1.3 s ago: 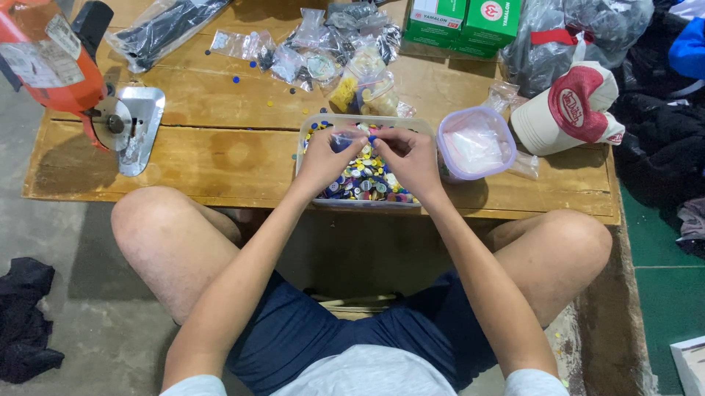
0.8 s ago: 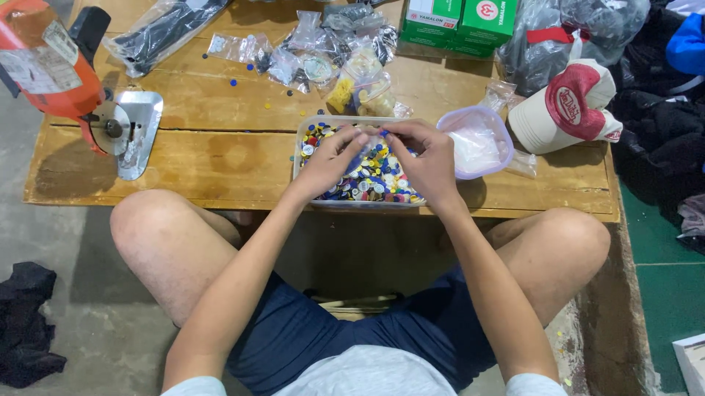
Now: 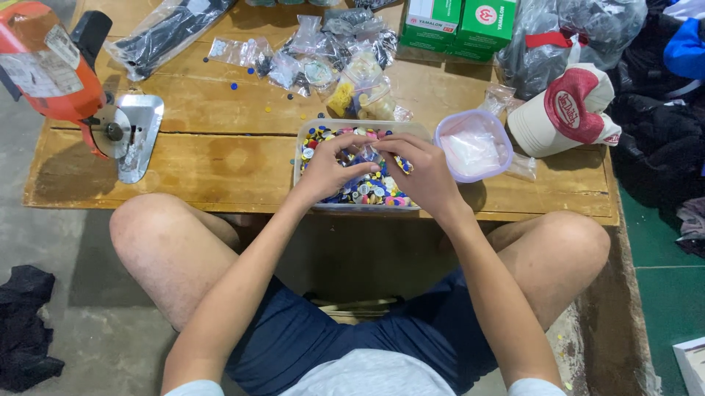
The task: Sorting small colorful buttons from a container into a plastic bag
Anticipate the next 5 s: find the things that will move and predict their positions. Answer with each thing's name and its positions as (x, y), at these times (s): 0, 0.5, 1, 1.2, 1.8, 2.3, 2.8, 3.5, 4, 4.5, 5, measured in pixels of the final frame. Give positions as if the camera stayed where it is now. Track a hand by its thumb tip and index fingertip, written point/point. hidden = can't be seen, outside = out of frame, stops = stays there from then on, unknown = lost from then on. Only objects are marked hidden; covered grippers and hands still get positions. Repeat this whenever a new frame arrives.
small clear plastic bag with blue buttons: (359, 157) (352, 155) (330, 134) (339, 141) (344, 155) (344, 155) (342, 159) (347, 167) (347, 165) (341, 153) (345, 165)
left hand: (379, 165)/(378, 138) (350, 126)/(367, 130) (353, 129)/(350, 130) (354, 143)/(356, 139) (359, 161)/(358, 153) (353, 163)/(347, 153) (352, 178)/(344, 153) (355, 182)/(353, 160) (353, 170)/(356, 165) (354, 158)/(356, 148) (351, 177)/(352, 171)
right hand: (385, 150)/(372, 145) (402, 144)/(393, 135) (368, 194)/(377, 167) (367, 188)/(369, 167) (377, 168)/(369, 159) (372, 180)/(368, 173) (373, 178)/(369, 167) (367, 187)/(362, 172) (368, 176)/(360, 167) (379, 154)/(375, 149) (384, 165)/(379, 160)

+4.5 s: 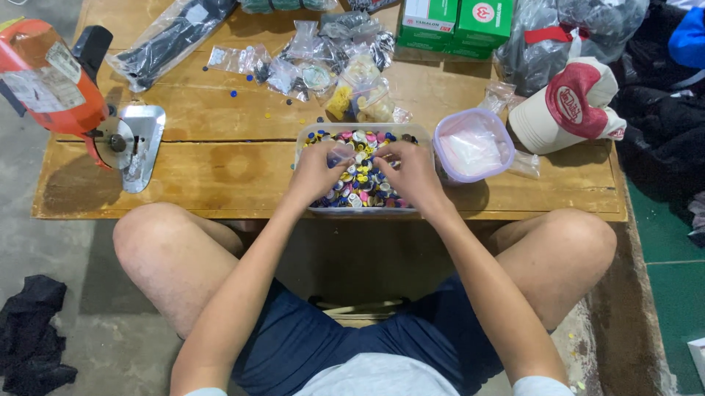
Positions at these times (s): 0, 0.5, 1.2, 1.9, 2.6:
small clear plastic bag with blue buttons: (339, 157) (345, 169) (348, 168) (343, 152) (353, 158)
left hand: (353, 162)/(355, 152) (350, 181)/(352, 175) (353, 169)/(354, 171) (364, 154)/(365, 145) (373, 161)/(368, 157)
right hand: (377, 158)/(373, 153) (384, 168)/(379, 163) (380, 173)/(375, 167) (370, 155)/(366, 145) (367, 153)/(359, 138)

